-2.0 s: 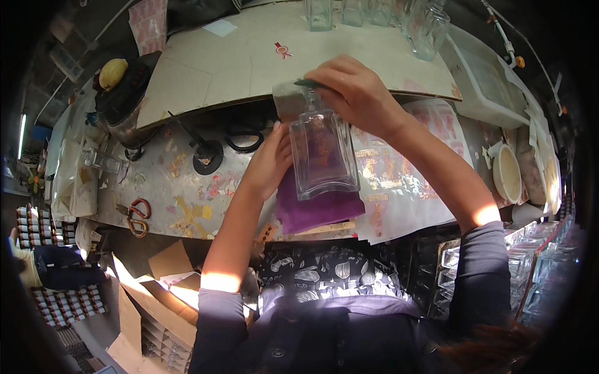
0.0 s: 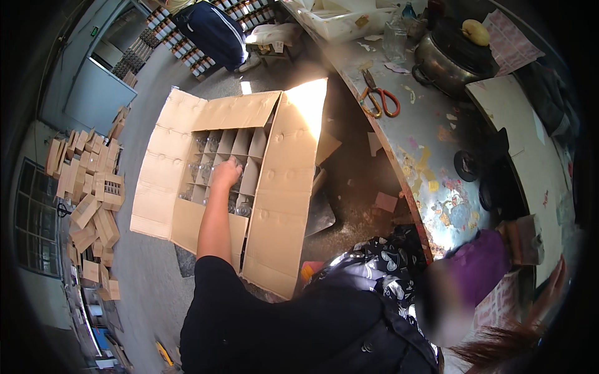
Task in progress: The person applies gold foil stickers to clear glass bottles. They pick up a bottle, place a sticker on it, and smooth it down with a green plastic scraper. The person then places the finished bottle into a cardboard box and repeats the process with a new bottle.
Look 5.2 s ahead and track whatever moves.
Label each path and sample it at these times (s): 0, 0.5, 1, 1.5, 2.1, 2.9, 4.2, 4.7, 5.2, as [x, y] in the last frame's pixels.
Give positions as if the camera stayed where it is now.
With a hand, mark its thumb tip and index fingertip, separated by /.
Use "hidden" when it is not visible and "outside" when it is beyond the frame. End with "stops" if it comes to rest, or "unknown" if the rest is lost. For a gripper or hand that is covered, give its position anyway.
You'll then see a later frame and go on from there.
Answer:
clear glass bottle: [234, 178] [316, 140] [492, 253] [505, 262] [497, 248] [497, 246] [500, 258] stops
green plastic scraper: hidden [480, 281] [490, 309] [478, 307] hidden hidden [482, 310] [473, 313] [469, 316]
gold foil sticker: hidden hidden hidden hidden [464, 348] [457, 350] [506, 262] [500, 252] [503, 254]
left hand: [239, 167]/[232, 164] [300, 71]/[287, 88] [525, 212]/[508, 220] [509, 254]/[507, 243] [505, 243]/[498, 228] [505, 240]/[500, 230] [516, 238]/[514, 229] [521, 247]/[518, 227] [494, 262]/[502, 228]
right hand: [559, 264]/[562, 252] [495, 243]/[496, 230] [516, 266]/[503, 257] [502, 284]/[508, 270] [440, 356]/[458, 353] [430, 359]/[450, 356] [497, 281]/[504, 277] [498, 284]/[503, 287] [497, 278]/[497, 272]

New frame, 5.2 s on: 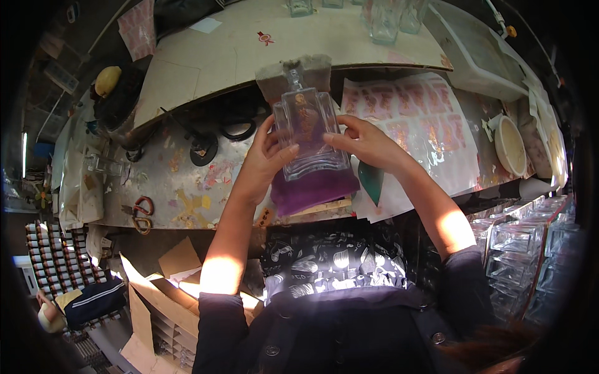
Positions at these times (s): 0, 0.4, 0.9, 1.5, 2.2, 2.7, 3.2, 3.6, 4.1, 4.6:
green plastic scraper: [371, 181] [369, 186] [369, 188] [371, 186] [369, 190] [368, 190] [371, 143] [327, 137] [314, 185] [318, 167]
left hand: [299, 151]/[275, 118] [300, 112]/[281, 96] [297, 142]/[276, 111] [295, 152]/[277, 118] [294, 155]/[277, 119] [298, 153]/[279, 119] [298, 153]/[279, 119] [301, 155]/[280, 120] [257, 136]/[261, 121] [247, 123]/[261, 113]
right hand: [326, 143]/[332, 127] [326, 149]/[331, 136] [329, 145]/[333, 139] [336, 133]/[332, 141] [330, 148]/[333, 137] [328, 146]/[333, 140] [375, 112]/[361, 120] [333, 141]/[327, 125] [328, 177]/[314, 172] [322, 166]/[310, 153]

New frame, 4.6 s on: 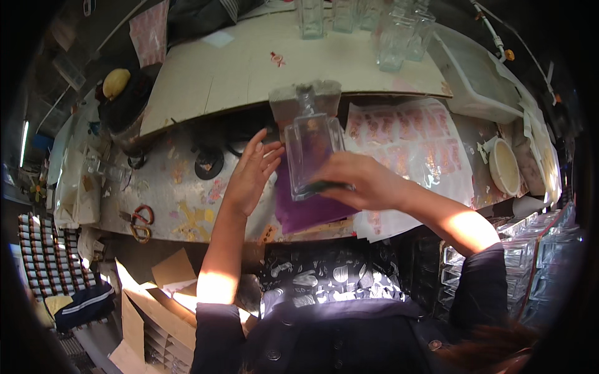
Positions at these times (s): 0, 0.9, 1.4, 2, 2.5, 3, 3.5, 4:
clear glass bottle: [314, 151] [433, 73] hidden hidden hidden hidden [442, 62] [442, 62]
clear glass bottle: hidden hidden hidden hidden hidden [124, 323] [239, 240] [330, 151]
green plastic scraper: [324, 187] [461, 74] hidden hidden hidden hidden [331, 226] [383, 176]
cardboard box with dividers: [159, 337] [159, 337] [178, 362] [165, 359] [154, 349] stops
left hand: [256, 142]/[268, 132] [204, 200]/[204, 152] [113, 352]/[114, 349] [117, 281]/[115, 285] [128, 300]/[124, 303] [110, 312]/[108, 316] [169, 216]/[168, 204] [280, 123]/[286, 118]
right hand: [327, 186]/[317, 174] [450, 33]/[455, 39] unknown

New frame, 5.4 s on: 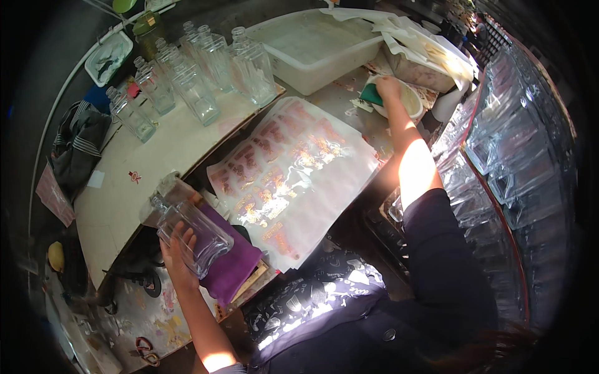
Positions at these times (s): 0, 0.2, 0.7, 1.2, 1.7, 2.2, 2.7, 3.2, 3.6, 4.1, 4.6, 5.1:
green plastic scraper: [372, 94] [383, 94] [366, 205] [343, 217] [309, 234] [262, 254] [257, 253] [254, 252] [258, 251] [259, 246] [262, 242] [259, 251]
gold foil sticker: [329, 150] [329, 150] [329, 150] [332, 156] [351, 183] [206, 194] [199, 212] stops
left hand: [170, 238]/[166, 225] [172, 240]/[167, 226] [171, 238]/[167, 224] [168, 237]/[166, 222] [172, 236]/[171, 221] [169, 233]/[175, 221] [181, 219]/[167, 214] [186, 238]/[169, 224] [171, 215]/[160, 215] [191, 252]/[171, 233] [195, 254]/[174, 234] [196, 256]/[174, 234]
right hand: [375, 78]/[378, 78] [385, 76]/[383, 79] [344, 180]/[342, 173] [342, 184]/[341, 168] [361, 207]/[353, 197] [222, 223]/[207, 216] [221, 253]/[201, 243] [208, 240]/[215, 210] [210, 242]/[217, 218] [212, 234]/[213, 220] [215, 220]/[215, 220] [213, 236]/[213, 226]

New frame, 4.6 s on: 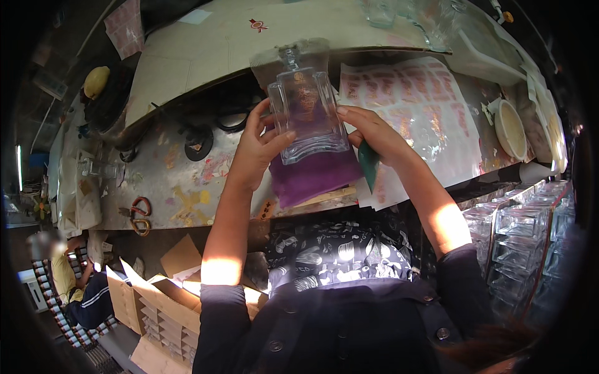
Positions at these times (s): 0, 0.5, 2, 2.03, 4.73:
green plastic scraper: [368, 164] [362, 171] [326, 116] [321, 114] hidden
left hand: [292, 134]/[270, 102] [295, 136]/[272, 102] [295, 136]/[270, 102] [295, 135]/[270, 101] [156, 313]/[150, 313]
right hand: [339, 112]/[328, 114] [329, 126]/[324, 118] [335, 119]/[329, 99] [328, 121]/[321, 101] [405, 18]/outside

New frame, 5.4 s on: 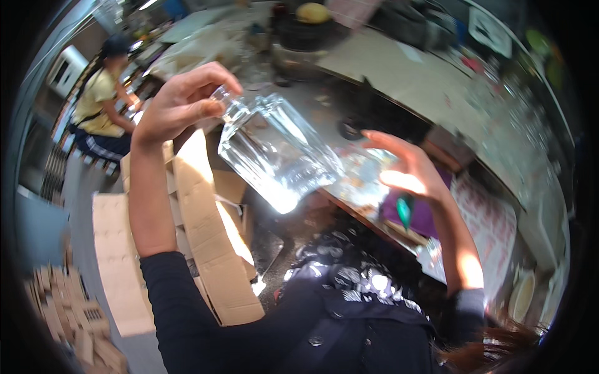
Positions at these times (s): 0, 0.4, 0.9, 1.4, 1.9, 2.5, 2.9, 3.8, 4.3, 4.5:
clear glass bottle: [277, 150] [441, 157] [437, 172] [432, 173] [428, 172] [438, 175] stops
green plastic scraper: [404, 209] [468, 217] [438, 231] [444, 279] [444, 318] [478, 233] [468, 194] [446, 240] stops
gold foil sticker: hidden hidden hidden [475, 268] [460, 300] [448, 212] [442, 172] [440, 172] [443, 167] [443, 168]
left hand: [221, 113]/[234, 94] [421, 108]/[421, 107] [435, 161]/[427, 151] [432, 162]/[427, 154] [426, 151]/[423, 151] [430, 151]/[429, 152] [436, 182]/[428, 151] [447, 158]/[432, 142] [432, 171]/[422, 150] [428, 183]/[423, 153]
right hand: [377, 177]/[368, 136] [469, 162]/[438, 169] [451, 189]/[444, 184] [463, 288]/[467, 280] [467, 301]/[466, 304] [458, 204]/[456, 198] [464, 159]/[469, 137] [446, 195]/[445, 192] stops

